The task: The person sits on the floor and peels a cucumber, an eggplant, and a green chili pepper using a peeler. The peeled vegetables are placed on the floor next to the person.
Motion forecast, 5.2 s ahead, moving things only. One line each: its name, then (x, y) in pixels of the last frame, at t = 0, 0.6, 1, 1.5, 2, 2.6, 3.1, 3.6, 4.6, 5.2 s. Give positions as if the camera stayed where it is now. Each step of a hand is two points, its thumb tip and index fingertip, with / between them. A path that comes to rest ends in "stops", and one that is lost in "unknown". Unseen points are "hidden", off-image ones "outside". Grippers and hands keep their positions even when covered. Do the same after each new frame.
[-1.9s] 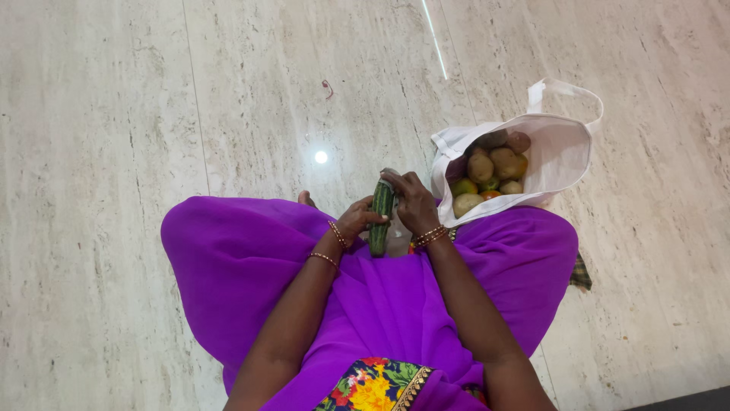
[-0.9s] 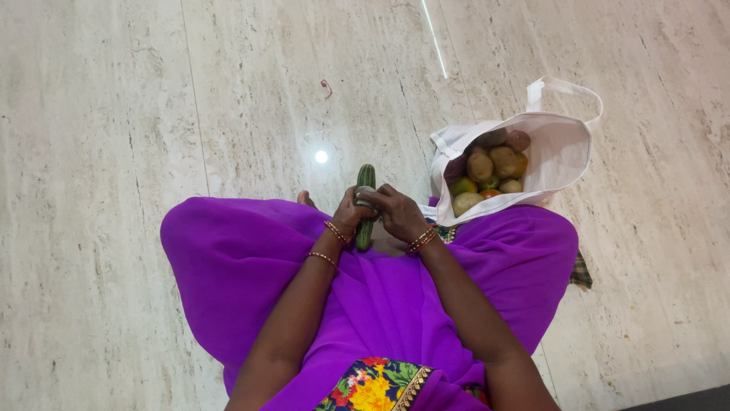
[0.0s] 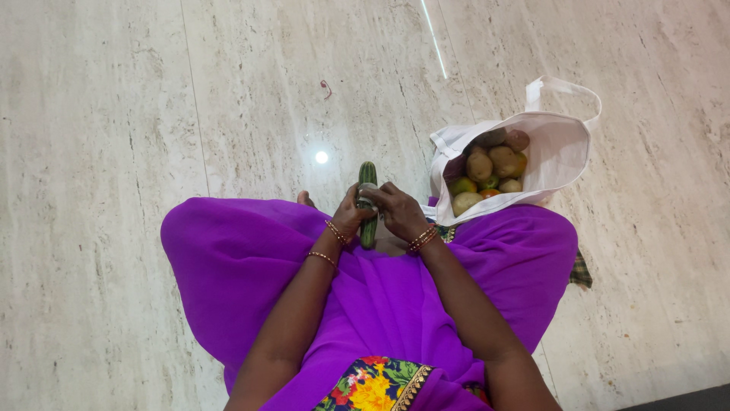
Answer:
green striped cucumber: (368, 205) (377, 214) (375, 210) (373, 208) (377, 212) (371, 205) (383, 215) (369, 203) (381, 211) (372, 205)
small gray cloth-like peeler: (366, 193) (391, 176) (378, 184) (375, 186) (379, 183) (369, 190) (387, 178) (366, 191) (381, 178) (375, 184)
left hand: (372, 211)/(365, 183) (382, 219)/(383, 193) (377, 214)/(373, 188) (378, 212)/(370, 188) (382, 217)/(375, 191) (375, 212)/(370, 184) (383, 221)/(385, 195) (369, 207)/(360, 183) (377, 217)/(383, 193) (374, 208)/(373, 183)
right hand: (383, 205)/(363, 190) (406, 196)/(387, 170) (393, 199)/(373, 182) (390, 201)/(370, 183) (388, 199)/(373, 181) (385, 203)/(364, 188) (399, 190)/(382, 174) (379, 203)/(363, 189) (396, 194)/(378, 172) (391, 199)/(371, 179)

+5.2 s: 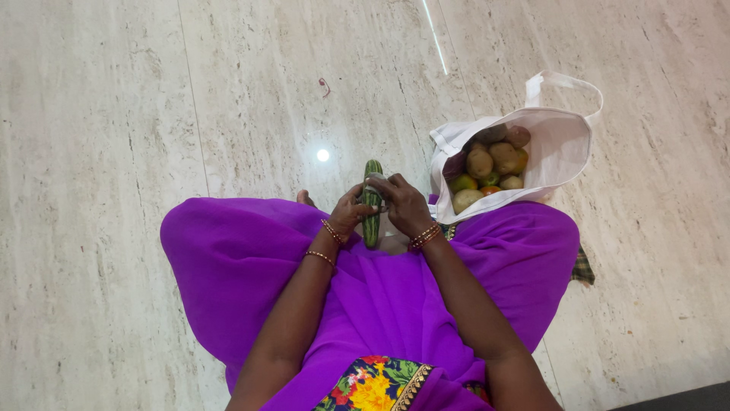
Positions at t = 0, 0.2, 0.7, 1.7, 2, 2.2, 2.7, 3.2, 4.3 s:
small gray cloth-like peeler: (374, 183) (390, 176) (369, 187) (363, 189) (377, 179) (389, 177) (360, 193) (386, 172) (363, 183)
left hand: (374, 207)/(373, 182) (378, 216)/(386, 195) (359, 189)/(368, 179) (349, 184)/(365, 185) (359, 184)/(374, 195) (365, 186)/(380, 201) (342, 178)/(368, 189) (363, 172)/(383, 184) (347, 167)/(372, 175)
right hand: (390, 198)/(370, 178) (404, 190)/(386, 166) (384, 200)/(364, 183) (377, 204)/(358, 186) (389, 193)/(376, 172) (401, 188)/(385, 164) (375, 206)/(357, 191) (392, 181)/(391, 160) (381, 195)/(360, 179)

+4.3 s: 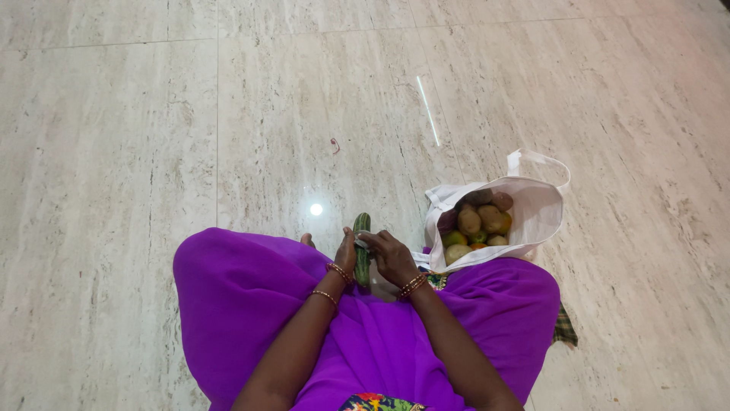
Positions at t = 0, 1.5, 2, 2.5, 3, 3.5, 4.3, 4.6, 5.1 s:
green striped cucumber: (363, 251) (343, 232) (356, 235) (352, 233) (355, 234) (366, 238) (358, 232) (363, 234) (351, 232)
small gray cloth-like peeler: (363, 239) (350, 251) (357, 245) (355, 248) (357, 247) (369, 236) (359, 248) (365, 238) (355, 249)
left hand: (345, 226)/(365, 237) (320, 217)/(348, 223) (334, 217)/(361, 223) (329, 218)/(356, 223) (347, 222)/(358, 225) (352, 224)/(372, 233) (356, 225)/(362, 225) (352, 227)/(366, 232) (342, 223)/(355, 227)
right hand: (378, 251)/(360, 234) (369, 260)/(347, 248) (370, 259)/(354, 241) (370, 259)/(351, 244) (370, 260)/(354, 244) (382, 249)/(367, 230) (370, 259)/(354, 243) (375, 250)/(364, 232) (368, 262)/(351, 245)

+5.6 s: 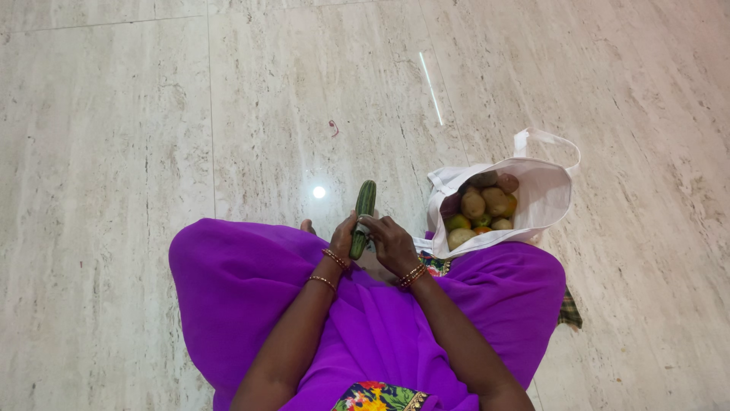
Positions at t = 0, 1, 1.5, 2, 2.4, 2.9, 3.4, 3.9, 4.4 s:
green striped cucumber: (363, 219) (373, 227) (371, 227) (361, 216) (303, 182) (292, 179) (300, 178) stops
small gray cloth-like peeler: (365, 224) (381, 215) (375, 217) (397, 213) (392, 217) (389, 217) (416, 197) (528, 195) (522, 194)
left hand: (351, 211)/(368, 217) (360, 213)/(378, 230) (369, 219)/(380, 215) (368, 226)/(356, 209) (312, 190)/(288, 171) (300, 195)/(281, 172) (311, 181)/(298, 165) (477, 223)/(475, 207) (443, 201)/(444, 194)
right hand: (375, 236)/(363, 217) (388, 225)/(379, 206) (387, 229)/(373, 211) (400, 215)/(396, 197) (397, 219)/(391, 201) (395, 221)/(388, 203) (422, 208)/(419, 188) (532, 197)/(545, 182) (527, 195)/(540, 179)

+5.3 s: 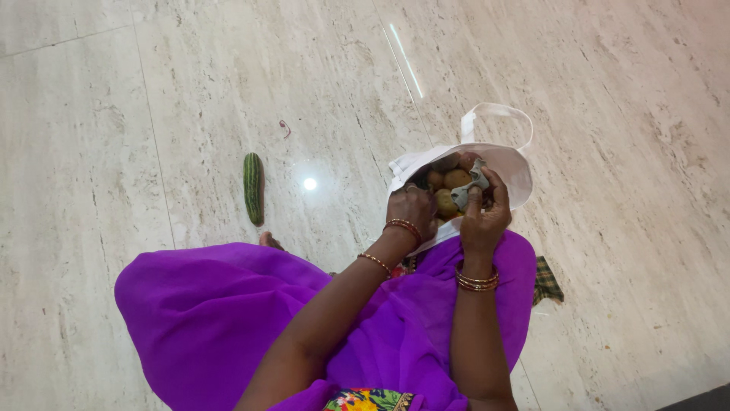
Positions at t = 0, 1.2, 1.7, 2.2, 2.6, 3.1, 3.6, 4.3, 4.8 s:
small gray cloth-like peeler: (470, 186) (349, 229) (330, 229) (326, 233) (337, 228) (322, 237) (343, 233) (324, 237) (325, 233)
left hand: (432, 220)/(422, 208) (314, 227)/(333, 226) (318, 228)/(335, 222) (316, 225)/(337, 221) (322, 229)/(337, 224) (308, 223)/(328, 220) (316, 226)/(342, 230) (308, 222)/(331, 222) (312, 223)/(333, 221)
right hand: (475, 189)/(483, 170) (354, 238)/(348, 225) (347, 242)/(330, 226) (346, 247)/(324, 231) (354, 235)/(335, 220) (341, 249)/(321, 237) (348, 234)/(335, 221) (339, 247)/(324, 234) (341, 241)/(327, 231)

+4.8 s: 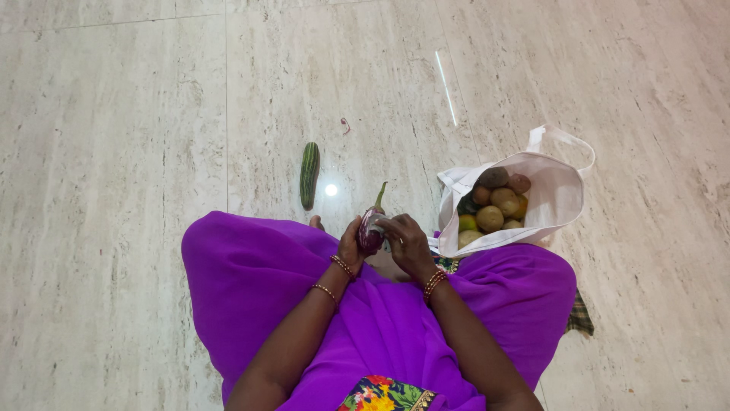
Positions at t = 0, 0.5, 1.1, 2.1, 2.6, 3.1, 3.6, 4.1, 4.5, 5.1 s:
small gray cloth-like peeler: (376, 223) (381, 224) (370, 225) (372, 226) (393, 222) (372, 227) (391, 220) (374, 225) (392, 221) (375, 224)
right hand: (389, 233)/(379, 220) (391, 232)/(379, 218) (385, 239)/(373, 224) (384, 240)/(373, 225) (400, 226)/(390, 212) (385, 240)/(373, 226) (401, 224)/(388, 210) (390, 237)/(375, 224) (402, 226)/(389, 211) (389, 236)/(376, 222)

